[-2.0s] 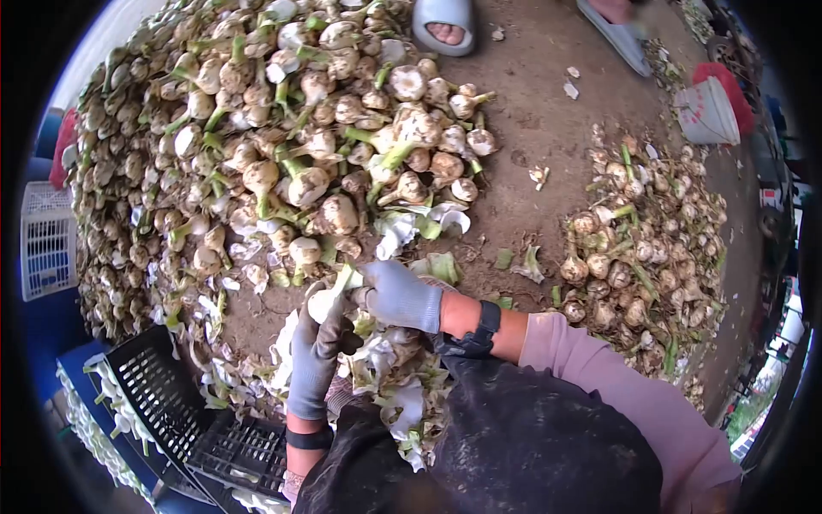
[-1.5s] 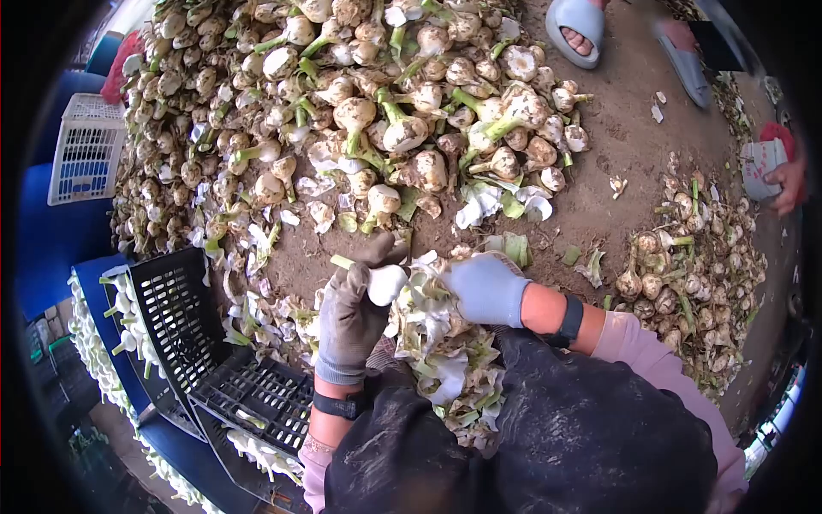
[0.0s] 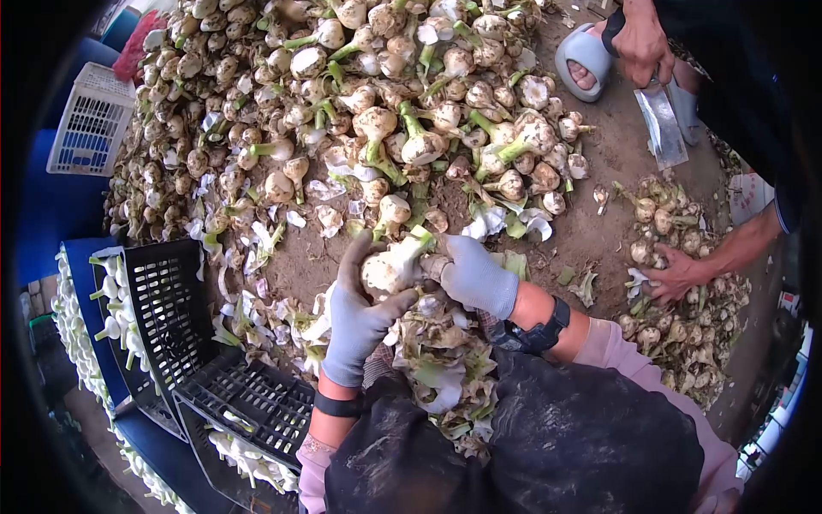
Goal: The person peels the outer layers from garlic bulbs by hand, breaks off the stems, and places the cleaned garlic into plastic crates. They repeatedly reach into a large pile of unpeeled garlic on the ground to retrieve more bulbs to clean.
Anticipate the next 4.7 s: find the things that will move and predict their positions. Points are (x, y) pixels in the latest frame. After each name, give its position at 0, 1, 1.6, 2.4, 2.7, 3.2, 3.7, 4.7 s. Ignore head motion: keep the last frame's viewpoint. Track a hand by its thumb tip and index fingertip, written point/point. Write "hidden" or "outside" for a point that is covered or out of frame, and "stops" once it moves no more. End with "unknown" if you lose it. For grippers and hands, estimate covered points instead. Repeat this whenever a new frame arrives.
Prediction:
large garlic bulb with green stem: (387, 271) (395, 284) (396, 286) (386, 272) (398, 281) (94, 363) hidden hidden
medium garlic bulb with green stem: (394, 209) (394, 209) (394, 209) (394, 209) (394, 209) (394, 209) (404, 257) (390, 274)
left hand: (412, 291)/(368, 235) (351, 271)/(368, 263) (364, 283)/(364, 267) (361, 281)/(353, 265) (348, 296)/(348, 275) (119, 396)/(111, 351) (414, 271)/(390, 228) (408, 292)/(383, 250)
right hand: (418, 261)/(417, 256) (437, 259)/(443, 250) (416, 248)/(411, 242) (402, 272)/(405, 262) (440, 248)/(440, 238) (414, 312)/(404, 296) (410, 239)/(410, 239) (403, 257)/(408, 271)

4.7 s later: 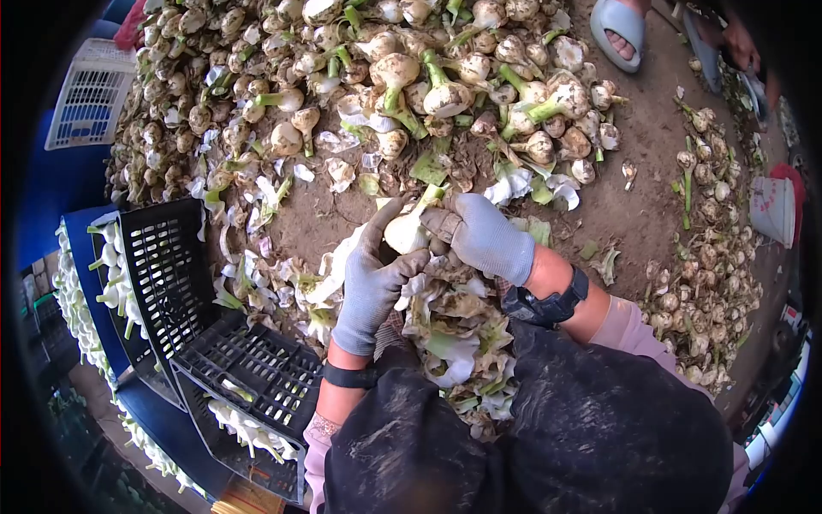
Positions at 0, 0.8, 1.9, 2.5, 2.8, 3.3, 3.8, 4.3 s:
medium garlic bulb with green stem: (405, 234) (398, 252) (303, 277) (190, 436) hidden hidden hidden hidden
small brownish garlic bulb: (484, 126) (484, 126) (484, 126) (484, 126) (484, 126) (484, 126) (478, 171) (426, 204)
left hand: (426, 255)/(399, 207) (380, 227)/(375, 215) (264, 289)/(274, 278) (189, 434)/(183, 427) (323, 356)/(299, 314) (468, 239)/(457, 219) (437, 232)/(422, 183) (440, 230)/(404, 187)
right hand: (423, 214)/(427, 230) (430, 257)/(419, 241) (324, 302)/(330, 275) (411, 256)/(420, 242) (429, 293)/(422, 270) (470, 216)/(461, 182) (501, 179)/(480, 162) (437, 198)/(424, 185)

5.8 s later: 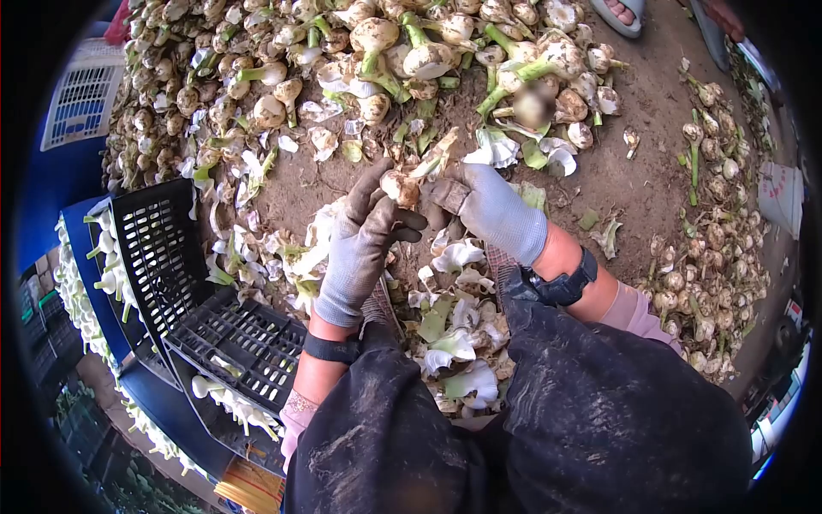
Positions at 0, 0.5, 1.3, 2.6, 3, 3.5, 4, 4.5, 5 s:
small brownish garlic bulb: (401, 188) (396, 196) (383, 210) (388, 193) (387, 203) (395, 208) (385, 212) (364, 210) hidden
left hand: (387, 201)/(388, 168) (408, 213)/(388, 179) (350, 184)/(378, 182) (391, 205)/(379, 176) (392, 214)/(383, 178) (389, 214)/(388, 186) (364, 206)/(400, 196) (333, 208)/(363, 184) (187, 411)/(170, 389)
right hand: (423, 178)/(423, 206) (413, 190)/(414, 210) (400, 212)/(398, 199) (428, 220)/(424, 198) (458, 158)/(446, 132) (431, 206)/(434, 188) (414, 205)/(392, 176) (417, 201)/(394, 174) (364, 215)/(352, 180)

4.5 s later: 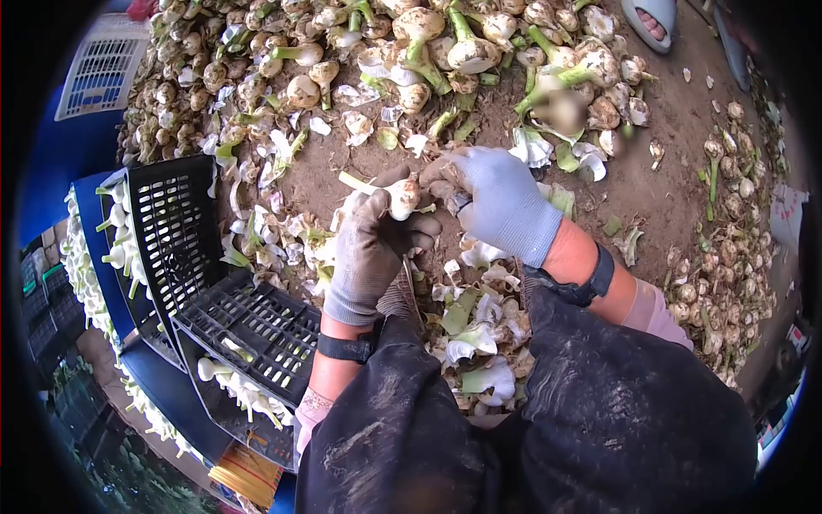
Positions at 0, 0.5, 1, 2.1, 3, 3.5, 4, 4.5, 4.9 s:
round garlic bulb with green stem: hidden hidden (398, 207) (421, 200) (411, 200) (415, 214) (410, 205) (394, 195) hidden
left hand: (377, 190)/(406, 170) (197, 396)/(180, 371) (421, 228)/(384, 174) (432, 217)/(421, 169) (424, 206)/(407, 179) (378, 199)/(399, 182) (395, 195)/(410, 185) (383, 205)/(384, 198) (250, 360)/(222, 320)
right hand: (459, 192)/(438, 163) (401, 202)/(389, 166) (401, 198)/(400, 201) (441, 186)/(442, 194) (440, 208)/(434, 211) (480, 249)/(464, 231) (462, 199)/(445, 175) (467, 196)/(464, 178) (436, 231)/(427, 159)

